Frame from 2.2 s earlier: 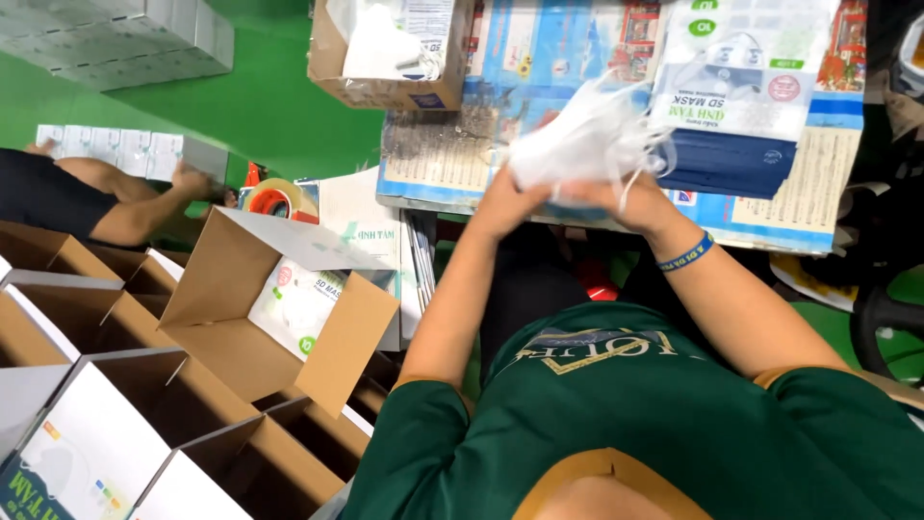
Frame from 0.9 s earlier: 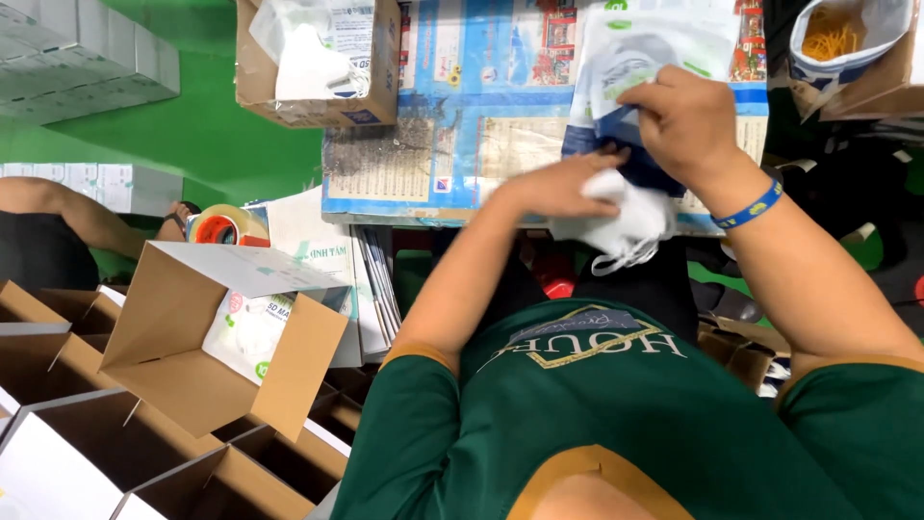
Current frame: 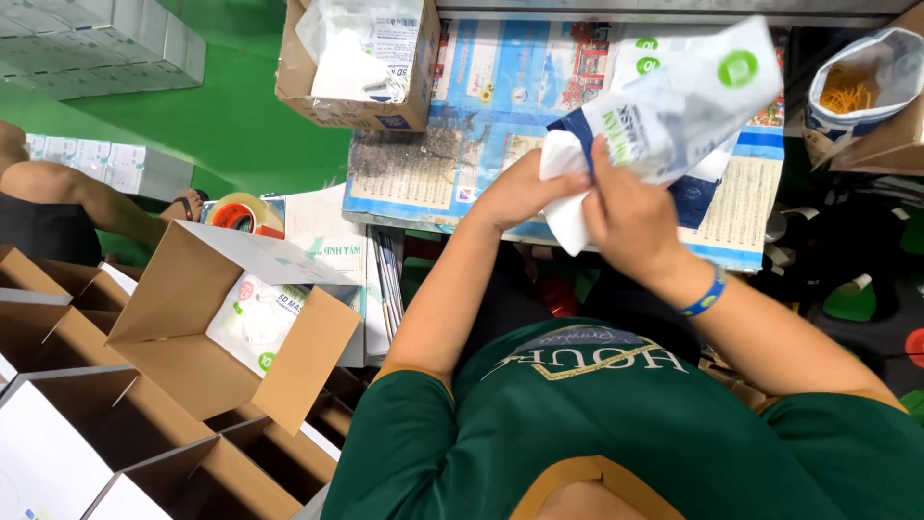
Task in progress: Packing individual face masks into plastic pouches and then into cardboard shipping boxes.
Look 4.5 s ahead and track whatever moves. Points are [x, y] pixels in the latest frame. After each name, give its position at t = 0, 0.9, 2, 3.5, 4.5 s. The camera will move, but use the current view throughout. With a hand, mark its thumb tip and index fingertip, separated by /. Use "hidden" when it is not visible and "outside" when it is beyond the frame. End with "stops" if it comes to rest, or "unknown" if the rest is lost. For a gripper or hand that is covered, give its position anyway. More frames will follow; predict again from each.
stack of white face masks: [569, 195] [604, 198] hidden hidden hidden
white and navy mask pouch: [667, 113] [648, 160] [626, 316] [509, 107] [509, 107]
stack of white face masks: hidden hidden outside outside [530, 204]
left hand: [583, 178]/[590, 170] [567, 186]/[579, 162] [618, 330]/[627, 318] outside [508, 191]/[500, 142]
right hand: [588, 195]/[593, 141] [646, 172]/[634, 148] [604, 312]/[590, 260] outside [529, 206]/[524, 167]

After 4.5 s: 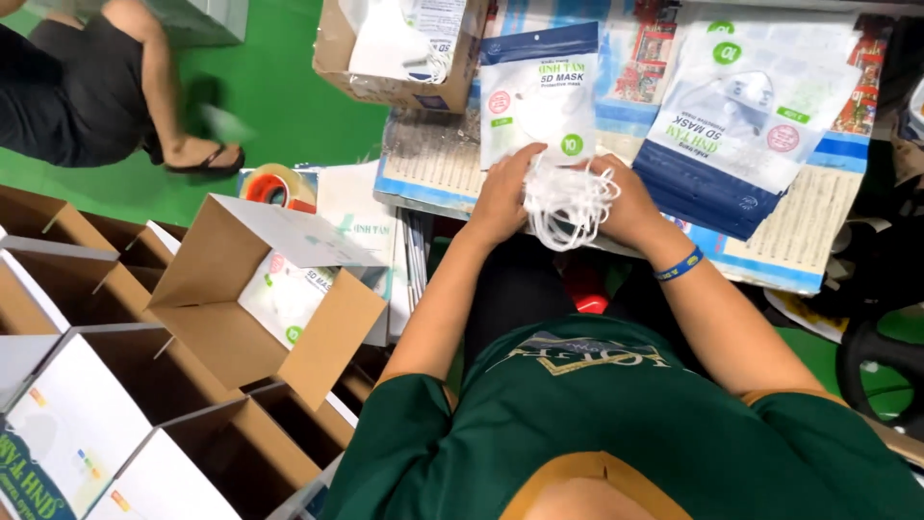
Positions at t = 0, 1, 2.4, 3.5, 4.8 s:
stack of white face masks: [567, 199] [483, 29] [658, 280] [650, 185] hidden
white and navy mask pouch: [736, 137] [740, 127] [736, 116] [768, 149] [650, 291]
left hand: [545, 191]/[540, 140] [494, 7]/outside [669, 270]/[670, 238] [654, 166]/[653, 146] [628, 273]/[617, 227]
right hand: [566, 209]/[564, 167] [731, 198]/[729, 180] [717, 181]/[728, 178] [727, 156]/[726, 133] [659, 268]/[668, 265]

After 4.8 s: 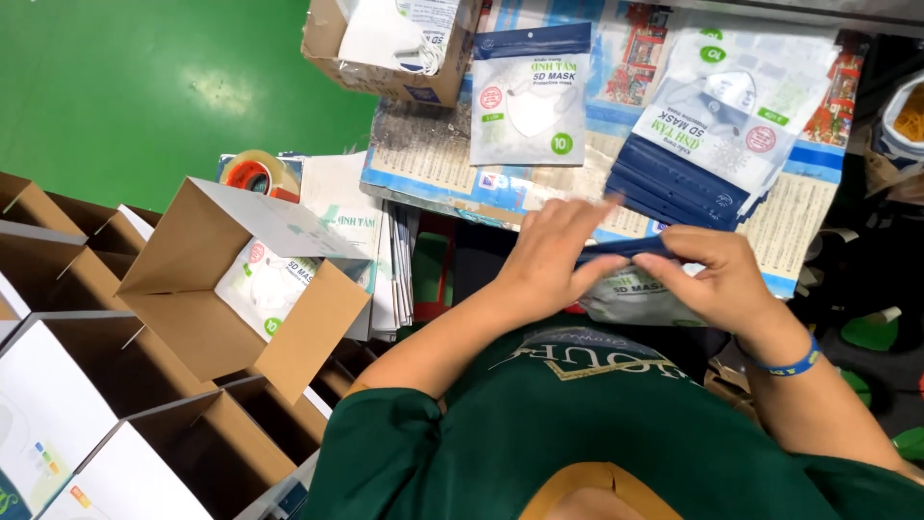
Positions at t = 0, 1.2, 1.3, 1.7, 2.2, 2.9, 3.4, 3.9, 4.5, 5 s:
white and navy mask pouch: [638, 283] [536, 82] [536, 67] [534, 49] stops
stack of white face masks: hidden hidden hidden hidden hidden outside [568, 183] [597, 201] [657, 253] [648, 256]
white and navy mask pouch: [707, 137] [707, 137] [707, 137] [707, 137] [707, 137] [707, 137] [707, 137] [707, 137] [714, 118] [720, 114]
left hand: [619, 262]/[610, 216] [546, 161]/[558, 119] [541, 147]/[556, 110] [527, 135]/[523, 98] [586, 66]/[584, 25] outside [546, 180]/[548, 141] [554, 212]/[560, 170] [658, 240]/[669, 198] [657, 249]/[666, 221]
right hand: [647, 261]/[655, 259] [548, 156]/[595, 123] [538, 150]/[584, 118] [607, 148]/[635, 87] unknown

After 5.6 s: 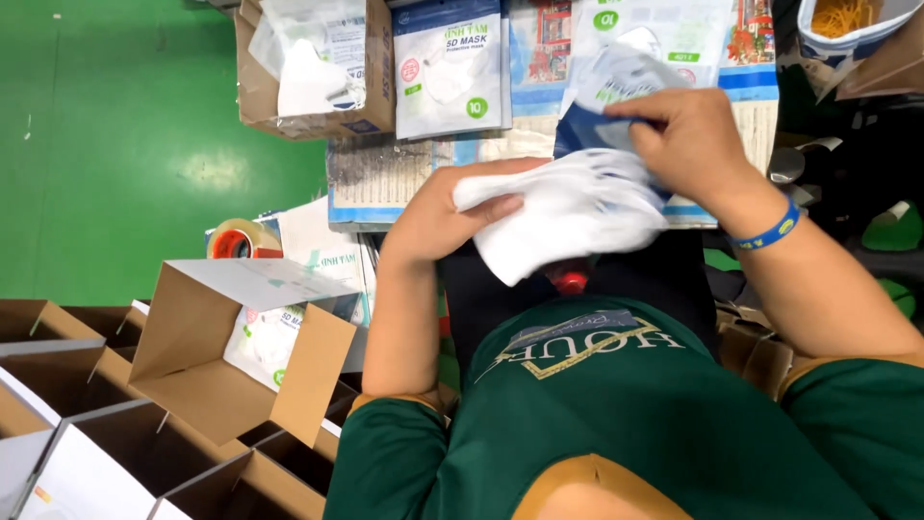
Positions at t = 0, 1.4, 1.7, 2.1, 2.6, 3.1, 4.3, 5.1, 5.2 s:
white and navy mask pouch: [628, 104] [566, 239] [518, 295] [503, 336] [570, 197] [435, 52] stops
stack of white face masks: hidden hidden hidden hidden hidden hidden outside [505, 167] [506, 175]
left hand: [514, 204]/[535, 160] [536, 258]/[523, 231] [519, 274]/[506, 261] [513, 316]/[517, 285] [528, 245]/[503, 214] [457, 64]/[426, 14] outside [505, 182]/[470, 121] [501, 179]/[477, 136]
right hand: [636, 125]/[615, 111] [576, 191]/[557, 165] unknown

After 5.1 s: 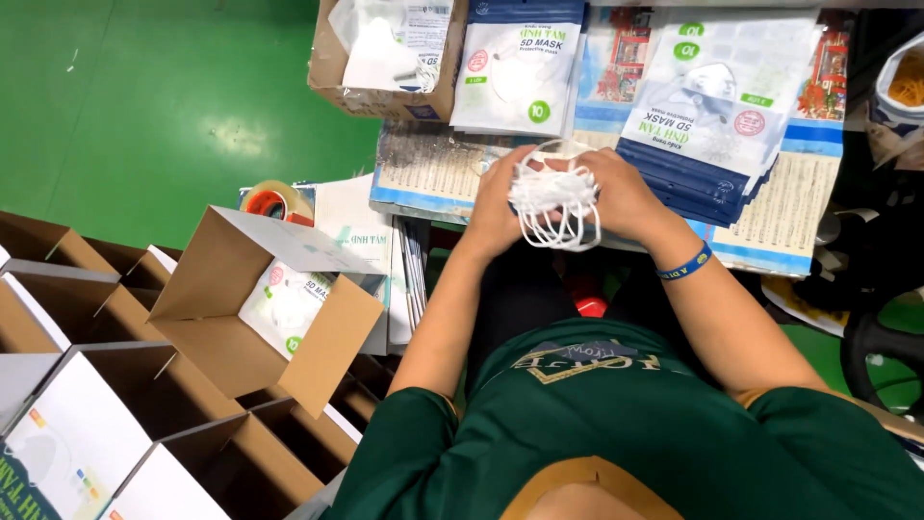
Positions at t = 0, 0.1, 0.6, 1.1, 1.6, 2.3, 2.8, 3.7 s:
stack of white face masks: [553, 195] [551, 202] [575, 197] [626, 294] [634, 264] [638, 269] [624, 209] hidden
white and navy mask pouch: [707, 123] [707, 123] [707, 123] [678, 163] [684, 145] [683, 158] [728, 175] [635, 186]
left hand: [550, 209]/[528, 144] [545, 205]/[530, 158] [548, 229]/[546, 184] [619, 263]/[614, 241] [648, 252]/[650, 233] [647, 250]/[648, 219] [620, 188]/[644, 159] [581, 196]/[603, 181]
right hand: [558, 210]/[551, 164] [558, 208]/[545, 176] [564, 248]/[562, 207] [676, 203]/[675, 192] [685, 181]/[689, 177] [675, 156]/[662, 140] [675, 172]/[667, 148] [578, 261]/[576, 206]

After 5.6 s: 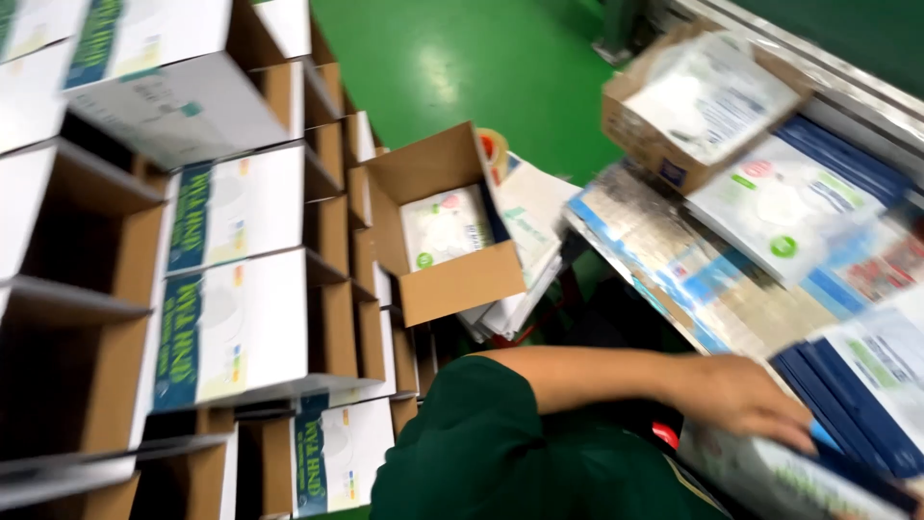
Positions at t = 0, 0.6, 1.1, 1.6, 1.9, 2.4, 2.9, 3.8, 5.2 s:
white and navy mask pouch: [787, 477] [828, 154] [813, 164] stops
stack of white face masks: hidden hidden hidden hidden hidden hidden hidden outside [915, 297]
left hand: [794, 442]/[792, 435] [689, 233]/[694, 209] [687, 245]/[693, 225] [694, 236]/[699, 231] [698, 237]/[705, 231] [694, 237]/[700, 231] [701, 252]/[709, 244] outside [742, 289]/[740, 230]

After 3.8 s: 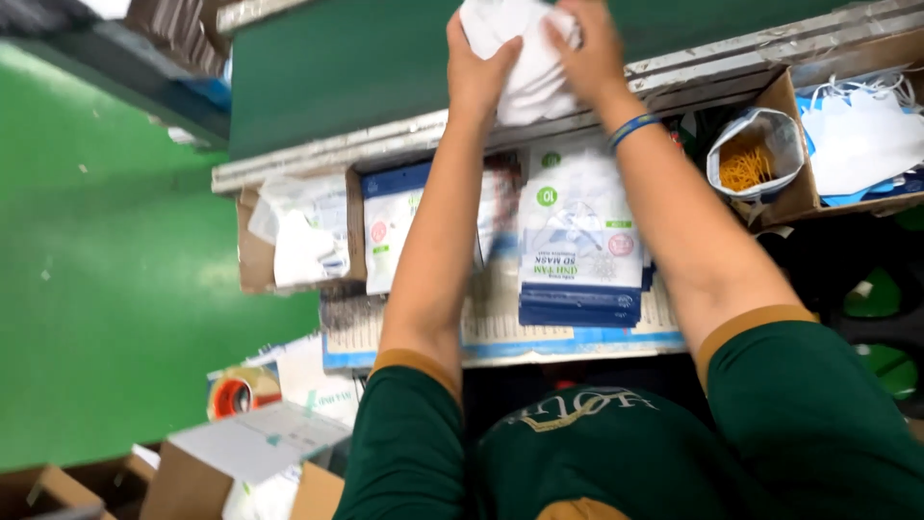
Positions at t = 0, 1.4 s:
stack of white face masks: [523, 55] [427, 351]
left hand: [517, 46]/[465, 12] [422, 370]/[386, 329]
right hand: [550, 28]/[555, 22] [492, 358]/[466, 325]

